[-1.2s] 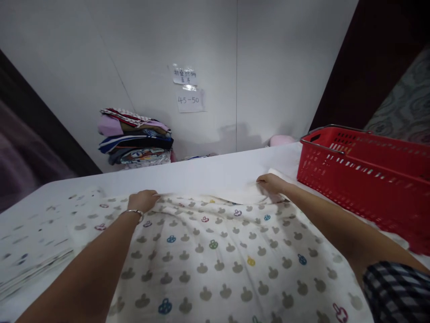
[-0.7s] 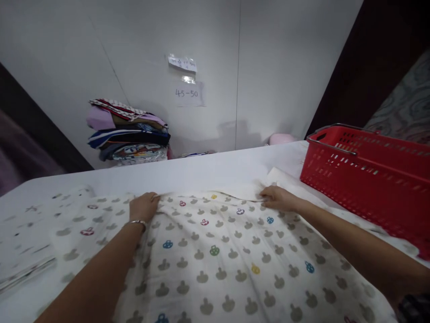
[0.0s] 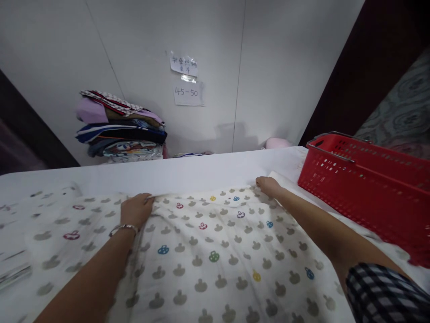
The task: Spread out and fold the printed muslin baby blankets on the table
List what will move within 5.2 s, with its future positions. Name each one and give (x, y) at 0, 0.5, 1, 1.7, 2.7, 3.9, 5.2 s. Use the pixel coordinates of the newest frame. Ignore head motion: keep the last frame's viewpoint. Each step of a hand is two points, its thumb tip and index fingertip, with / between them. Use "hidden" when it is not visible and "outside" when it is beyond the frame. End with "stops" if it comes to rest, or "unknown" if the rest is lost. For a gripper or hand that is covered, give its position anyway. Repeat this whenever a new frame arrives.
white muslin blanket with mushroom print: (212, 256) (212, 255) (212, 257) (211, 252) (219, 290) (212, 282) (185, 317)
left hand: (153, 198)/(152, 198) (152, 198)/(152, 199) (152, 198)/(152, 198) (152, 193)/(153, 194) (137, 227)/(147, 218) (227, 240)/(232, 224) outside
right hand: (260, 189)/(257, 187) (259, 202)/(257, 205) (255, 189)/(255, 191) (260, 169)/(257, 170) (285, 238)/(283, 240) (282, 234)/(278, 235) (414, 275)/(398, 265)

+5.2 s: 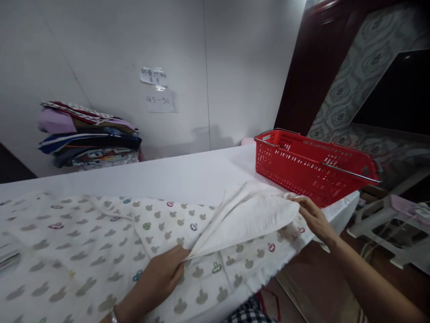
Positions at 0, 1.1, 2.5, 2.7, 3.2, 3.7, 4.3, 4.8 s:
white muslin blanket with mushroom print: (158, 251) (160, 255) (189, 228) (190, 223) (195, 213) (196, 212) (193, 216) (201, 222)
red plastic basket: (309, 168) (309, 168) (309, 168) (309, 168) (309, 168) (309, 162) (305, 156) (305, 156)
left hand: (182, 264)/(189, 263) (183, 271)/(190, 270) (196, 167)/(198, 168) (198, 174)/(200, 175) (238, 193)/(241, 185) (236, 209)/(239, 212) (235, 198)/(240, 199) (235, 182)/(241, 182)
right hand: (297, 205)/(292, 203) (234, 189)/(231, 186) (272, 140)/(272, 142) (257, 157)/(255, 158) (243, 187)/(241, 188) (274, 173)/(273, 169) (284, 181)/(280, 185) (308, 193)/(304, 198)

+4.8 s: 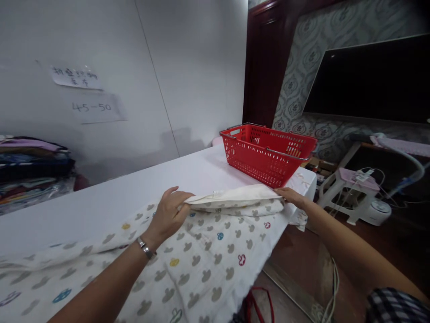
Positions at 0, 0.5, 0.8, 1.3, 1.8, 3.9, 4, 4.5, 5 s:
white muslin blanket with mushroom print: (151, 265) (151, 260) (164, 252) (198, 229) (206, 224) (105, 311) (100, 309) outside outside
left hand: (186, 203)/(196, 200) (179, 175)/(186, 174) (193, 151)/(196, 151) (203, 150)/(205, 150) (215, 159)/(212, 154) unknown
right hand: (273, 190)/(271, 194) (288, 197)/(291, 198) (298, 189)/(294, 184) (283, 183)/(282, 184) (277, 185)/(278, 185) outside outside outside unknown

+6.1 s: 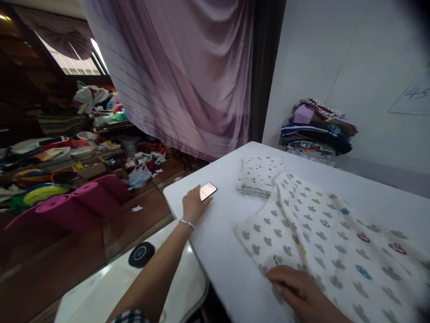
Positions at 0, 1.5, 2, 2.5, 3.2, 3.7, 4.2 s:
white muslin blanket with mushroom print: (336, 251) (298, 248) (301, 242) (286, 244) (351, 273) (358, 285) (364, 280)
left hand: (212, 198)/(203, 187) (247, 218)/(249, 210) (237, 196)/(235, 203) (222, 197)/(221, 201) (224, 197)/(221, 203) unknown
right hand: (278, 285)/(267, 284) (279, 172)/(285, 177) unknown

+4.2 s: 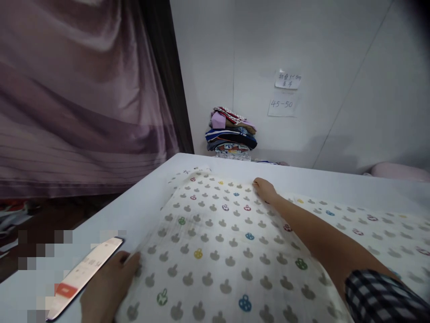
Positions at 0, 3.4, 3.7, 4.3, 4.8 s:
white muslin blanket with mushroom print: (289, 260) (314, 281) (328, 283) (327, 297) (310, 272)
left hand: (137, 253)/(134, 263) (110, 292)/(101, 285) (100, 301)/(104, 289) (178, 259)/(170, 244) (234, 281)/(236, 256)
right hand: (255, 185)/(253, 186) outside outside outside outside/(417, 319)

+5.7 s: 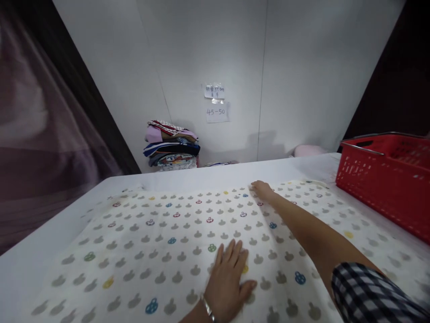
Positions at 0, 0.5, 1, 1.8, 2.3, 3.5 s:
right hand: (254, 188)/(252, 187) (252, 186)/(251, 186) (257, 184)/(255, 186) (255, 188)/(253, 190) (254, 186)/(254, 187) (271, 181)/(273, 180)

